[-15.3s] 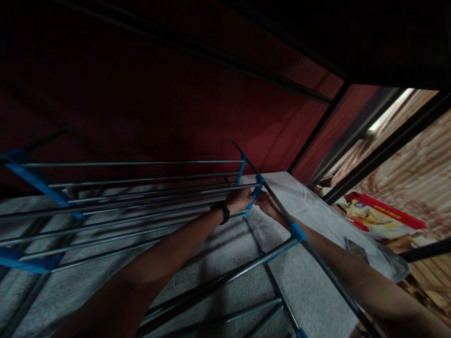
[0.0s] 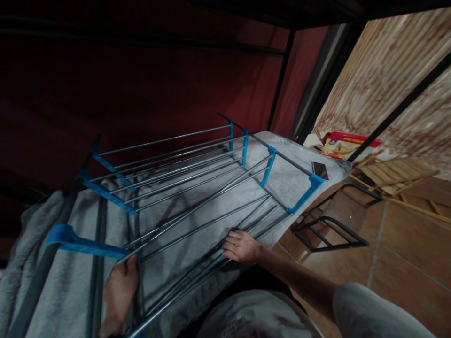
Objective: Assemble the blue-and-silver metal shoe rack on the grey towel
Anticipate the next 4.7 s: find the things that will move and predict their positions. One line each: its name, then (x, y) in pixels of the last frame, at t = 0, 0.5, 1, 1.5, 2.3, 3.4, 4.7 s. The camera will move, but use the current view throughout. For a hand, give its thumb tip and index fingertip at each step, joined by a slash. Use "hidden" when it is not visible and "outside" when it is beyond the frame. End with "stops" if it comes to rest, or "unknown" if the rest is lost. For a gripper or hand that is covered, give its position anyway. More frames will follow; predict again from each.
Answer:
blue-and-silver metal shoe rack: (201, 202) (206, 198) (201, 199) (195, 200) (190, 201) (191, 200) (181, 201)
silver metal rod: (201, 205) (201, 205) (199, 197) (180, 195) (167, 196) (168, 196) (160, 206)
left hand: (136, 256)/(132, 270) (129, 263)/(126, 260) unknown
right hand: (221, 256)/(225, 251) (224, 243)/(213, 242) (172, 230)/(153, 235) (153, 219)/(133, 220) (130, 225)/(93, 231) (131, 226)/(99, 228) (112, 235)/(128, 226)

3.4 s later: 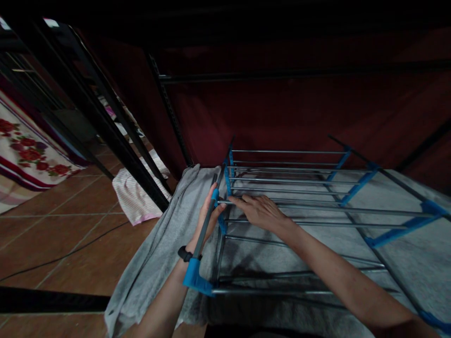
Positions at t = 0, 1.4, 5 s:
silver metal rod: (315, 208) (304, 212) (311, 203)
left hand: (225, 204)/(216, 186) (223, 204)/(224, 199) (218, 197)/(220, 203)
right hand: (246, 208)/(229, 199) (235, 208)/(240, 206) (270, 206)/(275, 203)

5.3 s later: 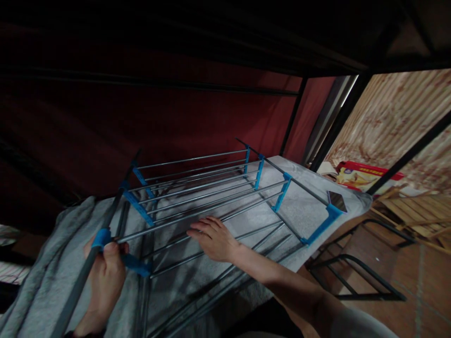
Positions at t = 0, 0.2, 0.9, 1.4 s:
right hand: (198, 240)/(187, 233) (204, 241)/(198, 232) (196, 241)/(197, 241) (195, 237)/(197, 238)

